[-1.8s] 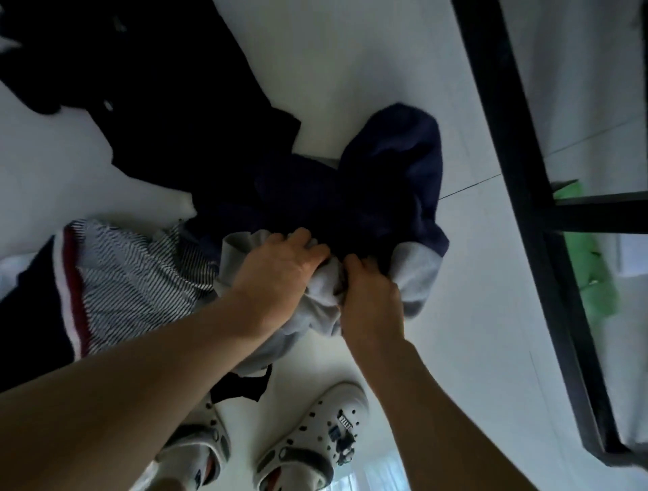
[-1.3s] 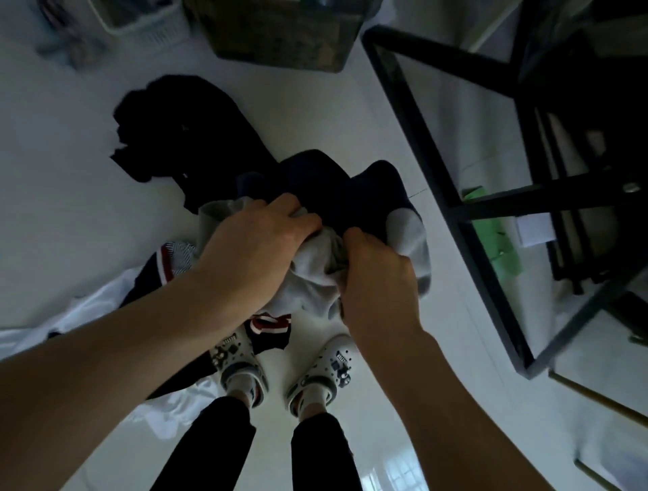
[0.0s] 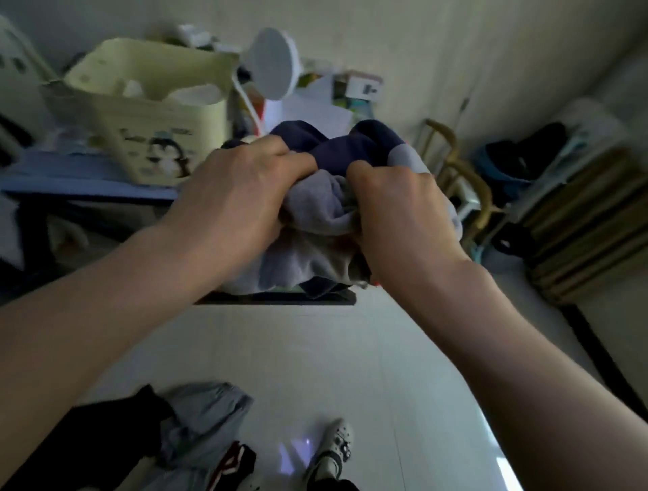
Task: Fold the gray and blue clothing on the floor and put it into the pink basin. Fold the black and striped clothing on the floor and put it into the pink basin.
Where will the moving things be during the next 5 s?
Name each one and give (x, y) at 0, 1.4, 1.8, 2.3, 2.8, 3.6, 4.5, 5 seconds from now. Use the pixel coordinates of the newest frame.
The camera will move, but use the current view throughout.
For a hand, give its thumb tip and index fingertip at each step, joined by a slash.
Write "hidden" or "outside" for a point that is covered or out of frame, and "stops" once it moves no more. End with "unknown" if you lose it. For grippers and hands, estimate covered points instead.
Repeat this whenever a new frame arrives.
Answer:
gray and navy sweatshirt: (326, 197) outside outside outside outside outside hidden hidden

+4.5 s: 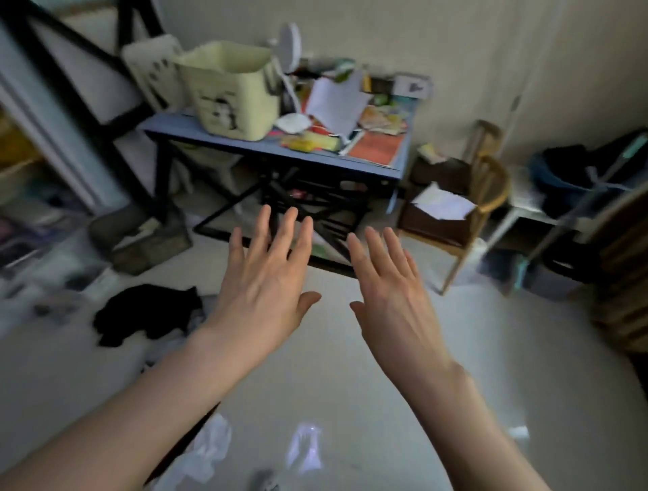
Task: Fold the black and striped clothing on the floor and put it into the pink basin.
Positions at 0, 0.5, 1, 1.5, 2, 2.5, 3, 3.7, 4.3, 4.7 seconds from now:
black and striped clothing bunched with white cloth: (182, 445) (182, 445) (182, 445) (182, 445) (182, 445) (193, 408) (172, 402) (174, 368) (144, 284) (140, 185)
left hand: (319, 294)/(305, 219) (103, 264)/(61, 205) (79, 254)/(50, 219) (102, 314)/(79, 289) (169, 374)/(139, 370) (177, 398)/(162, 391) (142, 387)/(138, 383) (129, 357)/(117, 353) (65, 226)/(70, 241) (58, 96)/(80, 109)
right hand: (360, 310)/(358, 239) (171, 268)/(136, 217) (148, 243)/(112, 209) (133, 283)/(113, 279) (173, 366)/(141, 359) (179, 385)/(165, 388) (152, 372)/(145, 372) (132, 344)/(119, 336) (100, 233)/(86, 225) (96, 108)/(86, 108)

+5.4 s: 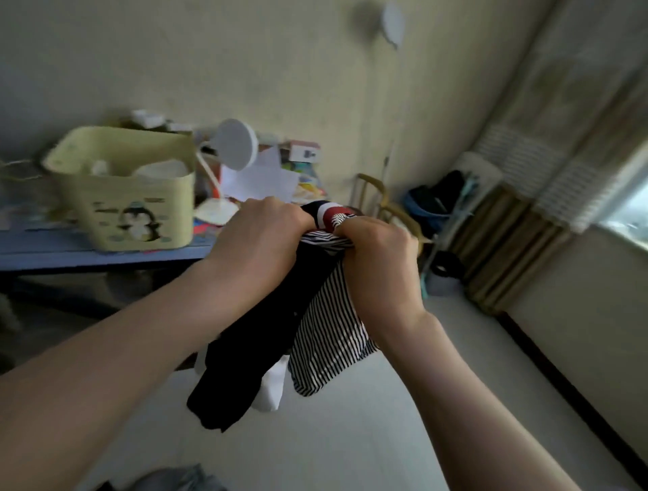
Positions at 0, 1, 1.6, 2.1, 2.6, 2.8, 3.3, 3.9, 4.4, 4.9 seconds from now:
black and striped clothing bunched with white cloth: (304, 299) outside outside outside outside outside outside outside stops
left hand: (314, 234)/(322, 225) outside outside outside outside outside outside outside outside outside
right hand: (340, 241)/(334, 235) outside outside outside outside outside outside outside outside outside

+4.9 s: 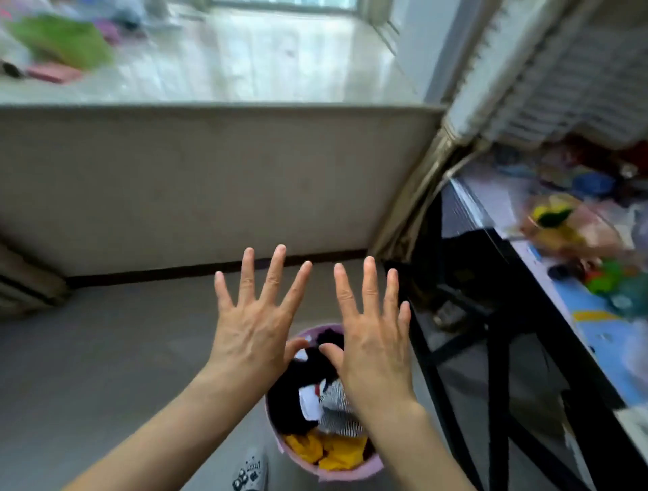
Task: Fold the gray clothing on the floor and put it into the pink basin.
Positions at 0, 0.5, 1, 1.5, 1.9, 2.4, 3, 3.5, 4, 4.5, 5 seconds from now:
left hand: (305, 349)/(301, 264) outside unknown
right hand: (315, 351)/(341, 266) outside unknown

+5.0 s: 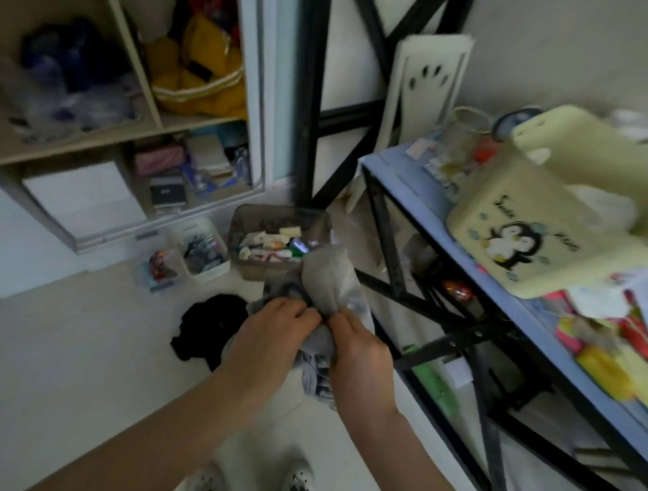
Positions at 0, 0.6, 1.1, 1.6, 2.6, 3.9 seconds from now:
gray garment: (319, 309) outside hidden hidden hidden hidden
left hand: (295, 377)/(313, 331) outside unknown
right hand: (337, 335)/(334, 341) outside unknown

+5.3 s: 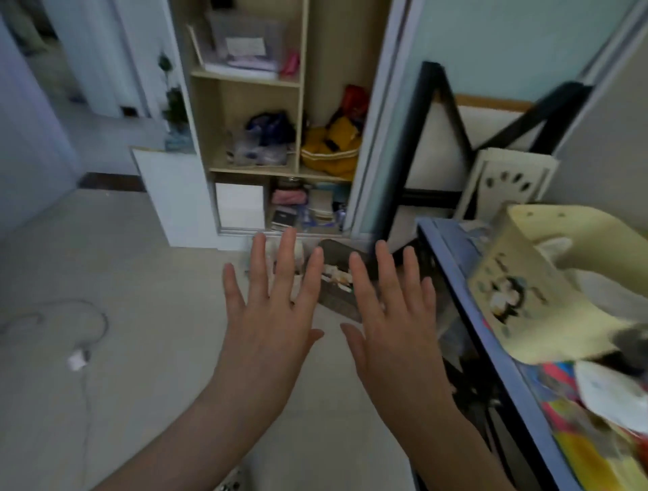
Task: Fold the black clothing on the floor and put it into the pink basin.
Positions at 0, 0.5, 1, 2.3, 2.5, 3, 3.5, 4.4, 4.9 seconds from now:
black garment: hidden (271, 324) (271, 324) (269, 314) (274, 289) (293, 199) (331, 122) (439, 442) hidden
left hand: (314, 340)/(310, 250) (232, 225)/(228, 169) (256, 254)/(260, 225) (257, 314)/(262, 314) (258, 291)/(266, 287) (274, 210)/(283, 204) (313, 131)/(321, 127) (418, 343)/(424, 360) unknown
right hand: (344, 330)/(360, 260) (267, 218)/(273, 171) (275, 252)/(280, 225) (277, 320)/(274, 317) (280, 294)/(277, 291) (300, 205)/(296, 200) (341, 129)/(335, 121) (345, 455)/(346, 408) unknown

